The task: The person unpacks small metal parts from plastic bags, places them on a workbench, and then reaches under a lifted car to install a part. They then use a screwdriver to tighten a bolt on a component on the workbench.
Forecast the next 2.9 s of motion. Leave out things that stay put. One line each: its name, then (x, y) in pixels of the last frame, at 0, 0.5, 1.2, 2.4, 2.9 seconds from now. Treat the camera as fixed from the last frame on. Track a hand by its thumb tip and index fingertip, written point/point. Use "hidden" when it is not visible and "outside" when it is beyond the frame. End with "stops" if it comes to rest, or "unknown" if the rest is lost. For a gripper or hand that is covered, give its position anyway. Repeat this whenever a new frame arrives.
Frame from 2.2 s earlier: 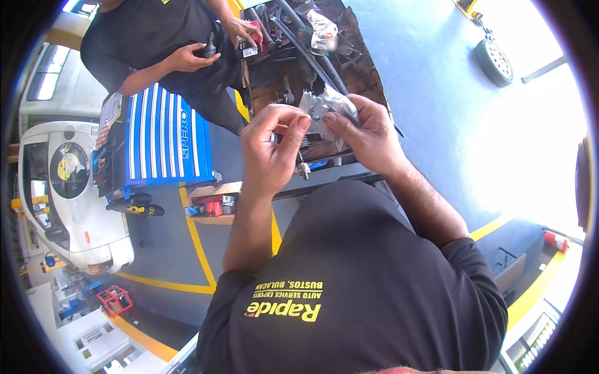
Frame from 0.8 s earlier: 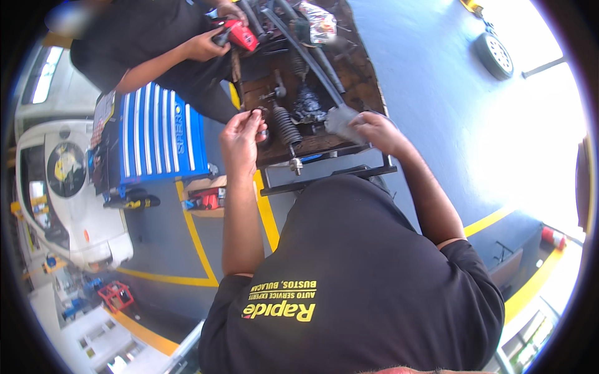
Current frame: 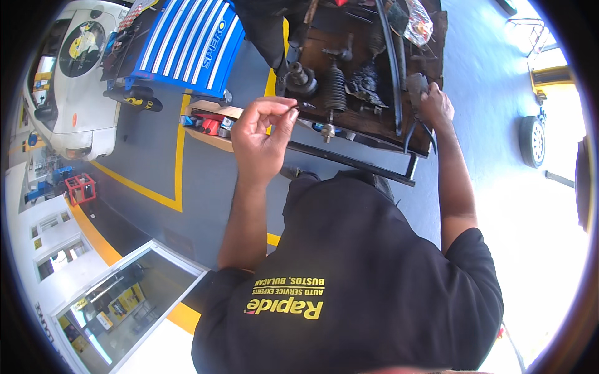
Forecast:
small clear plastic bag: (416, 88) (401, 58) hidden hidden hidden
black metal ring clamp: (297, 107) (165, 126) (137, 147) (505, 278) (547, 205)
left hand: (293, 115)/(286, 109) (166, 131)/(155, 136) (138, 146)/(134, 144) (499, 280)/(511, 276) (546, 208)/(551, 203)
right hand: (426, 93)/(432, 91) (391, 71)/(410, 57) (143, 149)/(144, 144) (502, 282)/(503, 280) (545, 210)/(544, 209)

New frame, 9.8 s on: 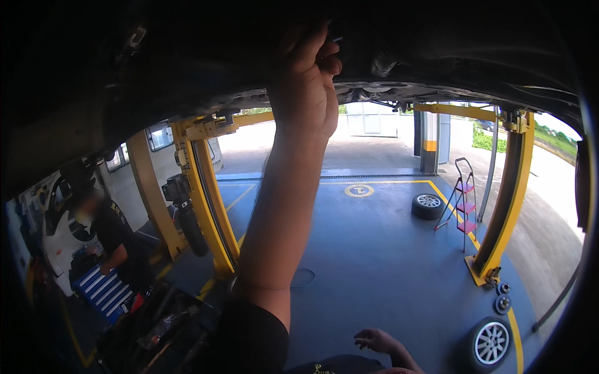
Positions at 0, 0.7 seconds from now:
black metal ring clamp: (334, 37) (315, 83)
left hand: (309, 39)/(315, 28) (299, 96)/(309, 81)
right hand: (358, 339)/(357, 337) (362, 290)/(358, 283)

